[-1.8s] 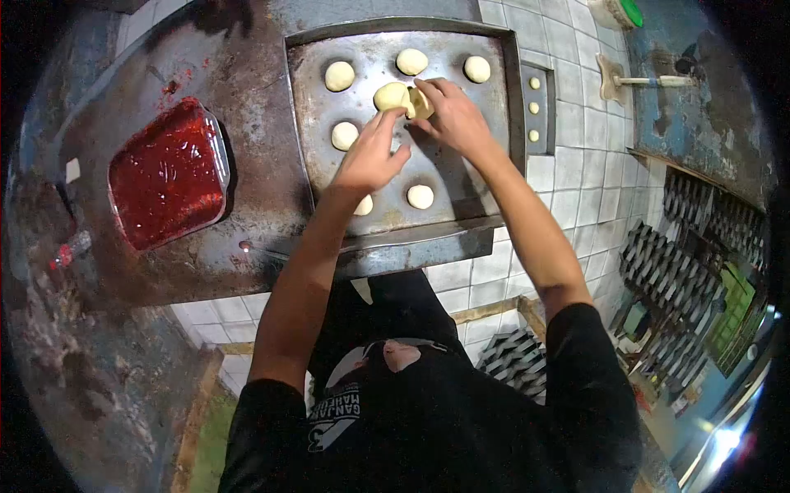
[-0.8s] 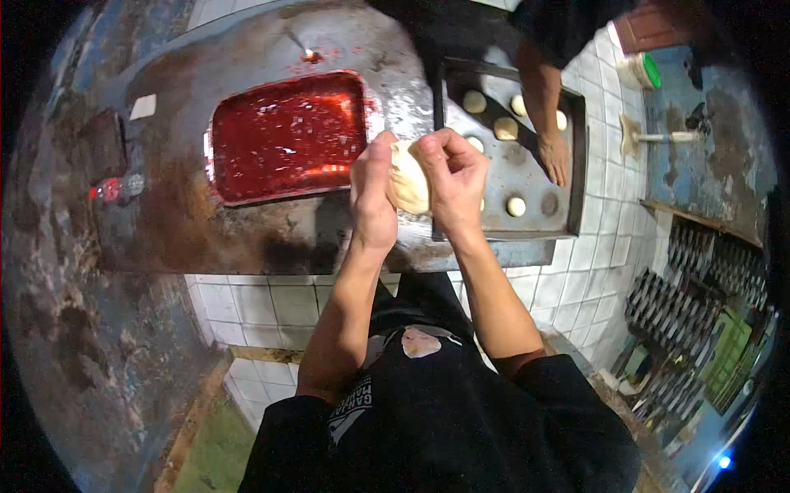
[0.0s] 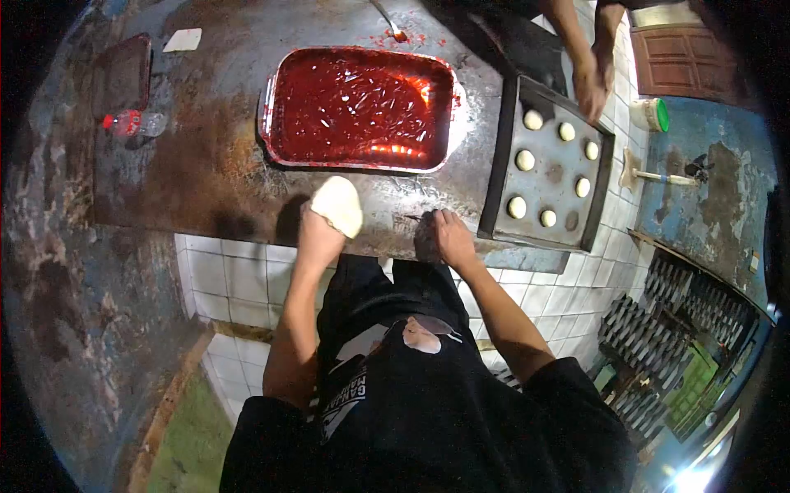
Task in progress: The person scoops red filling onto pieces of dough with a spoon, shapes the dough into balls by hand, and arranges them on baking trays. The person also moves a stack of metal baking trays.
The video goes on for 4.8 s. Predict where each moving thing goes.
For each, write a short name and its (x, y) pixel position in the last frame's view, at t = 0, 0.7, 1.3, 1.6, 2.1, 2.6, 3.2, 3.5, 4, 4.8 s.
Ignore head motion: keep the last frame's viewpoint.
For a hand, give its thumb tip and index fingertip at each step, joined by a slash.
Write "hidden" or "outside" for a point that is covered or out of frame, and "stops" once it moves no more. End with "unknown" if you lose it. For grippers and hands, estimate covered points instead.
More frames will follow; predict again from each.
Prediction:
pale dough ball: (337, 206) (299, 204) (340, 183) (339, 186) (374, 219) (374, 215) (401, 201) (461, 179) (600, 214) (595, 242)
metal spoon: (418, 218) (380, 146) (354, 183) (421, 209) hidden hidden hidden (423, 222) stops
left hand: (351, 207)/(347, 192) (308, 199)/(307, 187) (361, 186)/(351, 168) (361, 193)/(352, 177) (388, 261)/(399, 223) (385, 210)/(398, 197) (420, 200)/(421, 174) (525, 206)/(505, 163) (673, 256)/(680, 233) (622, 247)/(625, 225)
right hand: (433, 222)/(437, 208) (400, 154)/(387, 141) (400, 204)/(370, 179) (437, 225)/(435, 206) (393, 248)/(392, 206) (384, 262)/(381, 192) (433, 250)/(451, 175) (531, 205)/(511, 185) (653, 237)/(652, 208) (626, 246)/(629, 233)

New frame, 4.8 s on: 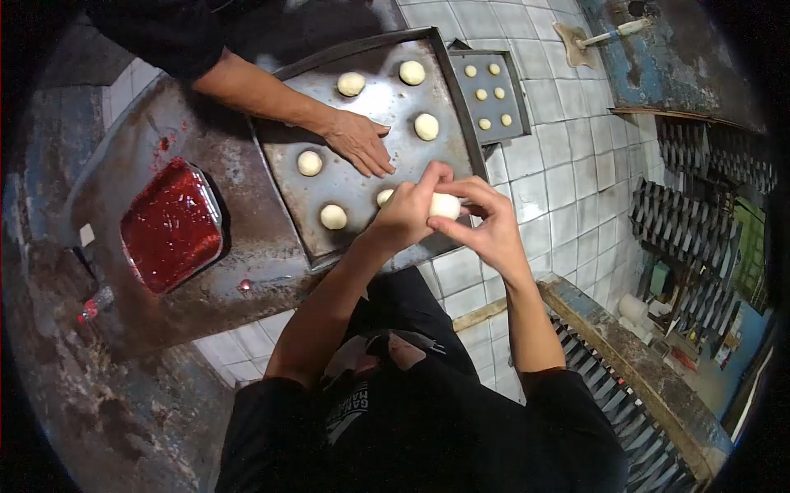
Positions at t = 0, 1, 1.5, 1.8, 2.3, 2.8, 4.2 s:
pale dough ball: (443, 207) (435, 178) hidden hidden hidden hidden hidden
left hand: (459, 210)/(447, 171) (283, 303)/(262, 280) (254, 406)/(255, 404) (337, 440)/(339, 441) outside outside outside
right hand: (436, 220)/(438, 190) (433, 157)/(458, 143) (226, 362)/(233, 357) (233, 398)/(238, 390) outside outside outside

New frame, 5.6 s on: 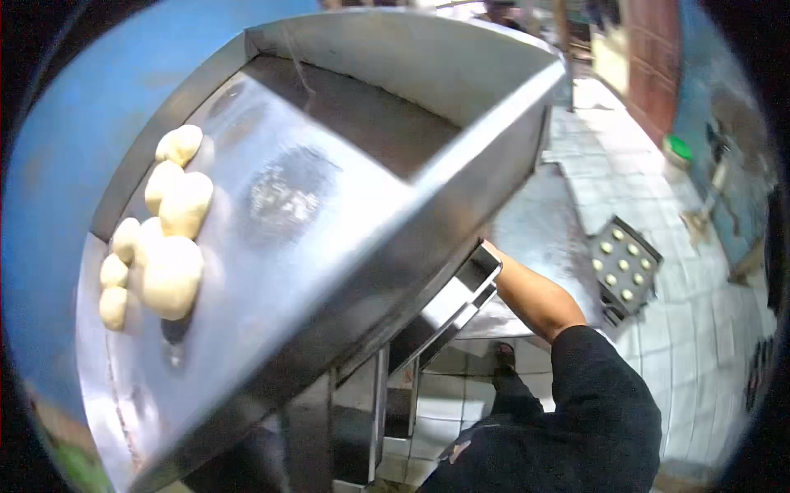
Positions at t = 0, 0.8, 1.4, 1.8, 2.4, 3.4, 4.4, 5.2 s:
metal spoon: hidden hidden hidden hidden hidden hidden (362, 260) (346, 261)
stack of metal baking trays: (315, 259) (522, 217) (517, 212) (516, 194) stops
pale dough ball: hidden (535, 275) (527, 248) (510, 163) (478, 179) (384, 235) (331, 288) (346, 276)
pale dough ball: hidden (550, 240) (538, 218) (535, 170) stops
pale dough ball: hidden (479, 189) (480, 175) (487, 152) stops
left hand: (279, 448)/(280, 440) (452, 238)/(453, 242) (449, 246)/(451, 251) (439, 248)/(443, 247) (378, 203)/(390, 197) (368, 223)/(377, 224) (335, 288)/(333, 286) (354, 274)/(349, 271)
right hand: (404, 195)/(384, 203) (603, 236)/(597, 242) (610, 241)/(606, 247) (529, 157)/(526, 147) (480, 174)/(481, 176) (376, 216)/(377, 225) (374, 266)/(368, 259) (364, 261)/(355, 257)

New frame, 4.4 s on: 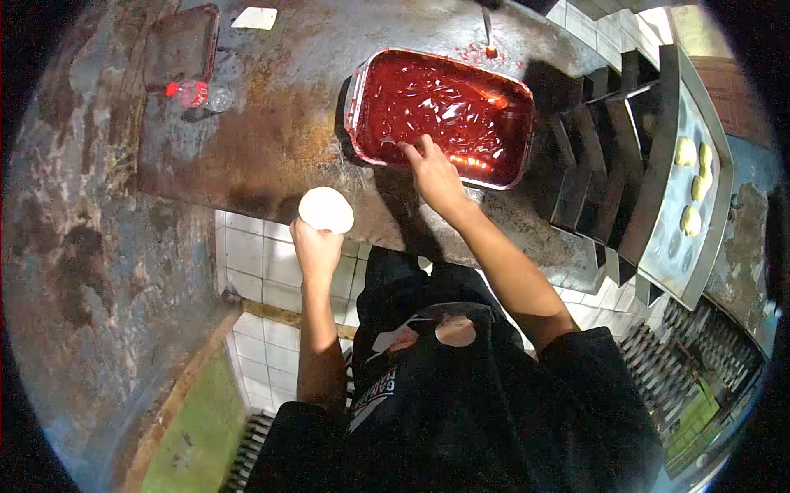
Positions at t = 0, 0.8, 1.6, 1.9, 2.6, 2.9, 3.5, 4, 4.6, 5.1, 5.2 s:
metal spoon: (395, 143) (409, 206) hidden hidden (497, 237) stops
pale dough ball: (326, 211) (383, 216) (533, 309) (554, 333) (529, 362) (523, 370) (643, 352) (680, 296) (677, 270) (673, 253) (673, 253)
left hand: (339, 215)/(329, 203) (412, 225)/(396, 209) (542, 338)/(548, 311) (574, 375)/(577, 348) (549, 413)/(561, 381) (542, 406)/(556, 380) (670, 412)/(690, 402) (699, 318)/(716, 294) (673, 254)/(677, 249) (435, 365)/(428, 364) (507, 345)/(499, 344)
right hand: (420, 163)/(407, 142) (461, 227)/(440, 212) (545, 367)/(563, 325) (577, 378)/(585, 354) (554, 435)/(581, 417) (526, 438)/(562, 429) (666, 390)/(682, 365) (700, 342)/(717, 319) (682, 277)/(689, 238) (697, 247)/(706, 232) (697, 241)/(704, 229)

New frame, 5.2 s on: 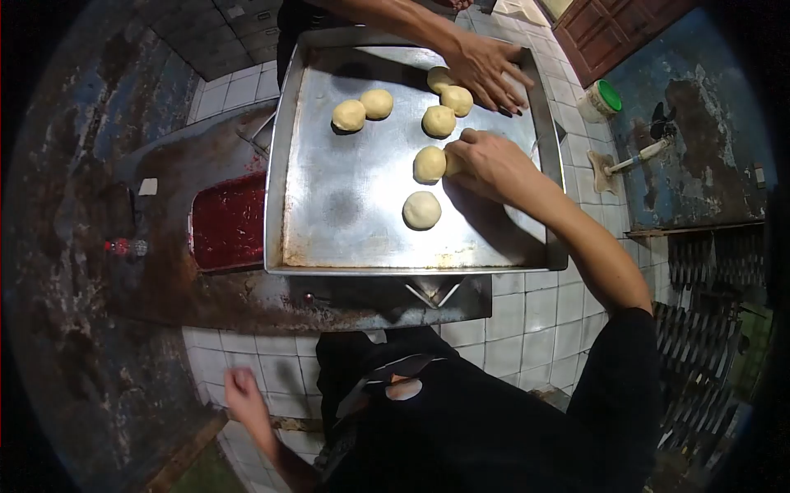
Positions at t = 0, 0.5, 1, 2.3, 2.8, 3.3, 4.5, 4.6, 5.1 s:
metal spoon: (320, 298) hidden hidden (225, 252) (219, 254) (182, 275) (294, 312) stops
pale dough ball: (456, 164) (439, 228) (166, 282) (188, 309) (182, 306) (190, 291) (187, 299) (182, 299) (172, 291)
left hand: (248, 373)/(246, 374) (379, 200)/(406, 202) (102, 265)/(142, 282) (185, 307)/(182, 297) (181, 305)/(177, 295) (187, 289)/(181, 281) (178, 315)/(181, 294) (169, 303)/(176, 291) (152, 296)/(163, 281)
right hand: (466, 175)/(462, 153) (424, 255)/(430, 221) (137, 261)/(149, 266) (236, 257)/(228, 248) (227, 257)/(222, 249) (193, 275)/(189, 270) (167, 308)/(167, 291) (158, 308)/(159, 281) (152, 305)/(146, 291)

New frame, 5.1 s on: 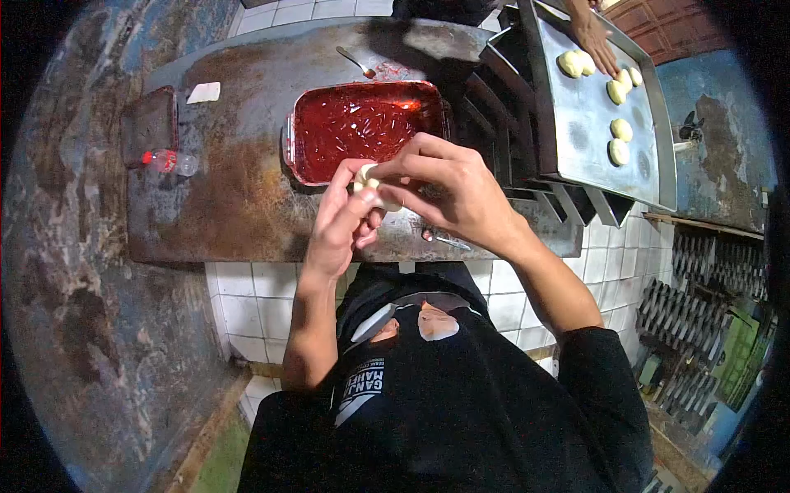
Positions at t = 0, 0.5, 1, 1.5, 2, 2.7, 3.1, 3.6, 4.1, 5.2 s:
metal spoon: (443, 239) (443, 239) (443, 239) (443, 239) (443, 239) (443, 239) (443, 239) (443, 239) (443, 239) (376, 160)
pale dough ball: (372, 186) (394, 185) (550, 178) (621, 226) (601, 147) (577, 133) stops
pale dough ball: (584, 63) (584, 63) (584, 63) (584, 63) (584, 63) (584, 62) (569, 91) (465, 112) (415, 184) (285, 219)
left hand: (365, 184)/(377, 166) (391, 164)/(404, 147) (636, 198)/(629, 159) (683, 229)/(687, 177) (626, 163)/(617, 115) (607, 194)/(611, 152) (586, 102)/(579, 87) (457, 45)/(486, 75) (426, 188)/(416, 146) (306, 203)/(290, 198)
right hand: (393, 195)/(384, 169) (424, 192)/(412, 155) (584, 174)/(578, 133) (663, 234)/(656, 186) (639, 165)/(631, 131) (598, 75)/(589, 46) (606, 94)/(595, 80) (494, 59)/(490, 76) (422, 127)/(430, 138) (398, 166)/(387, 155)

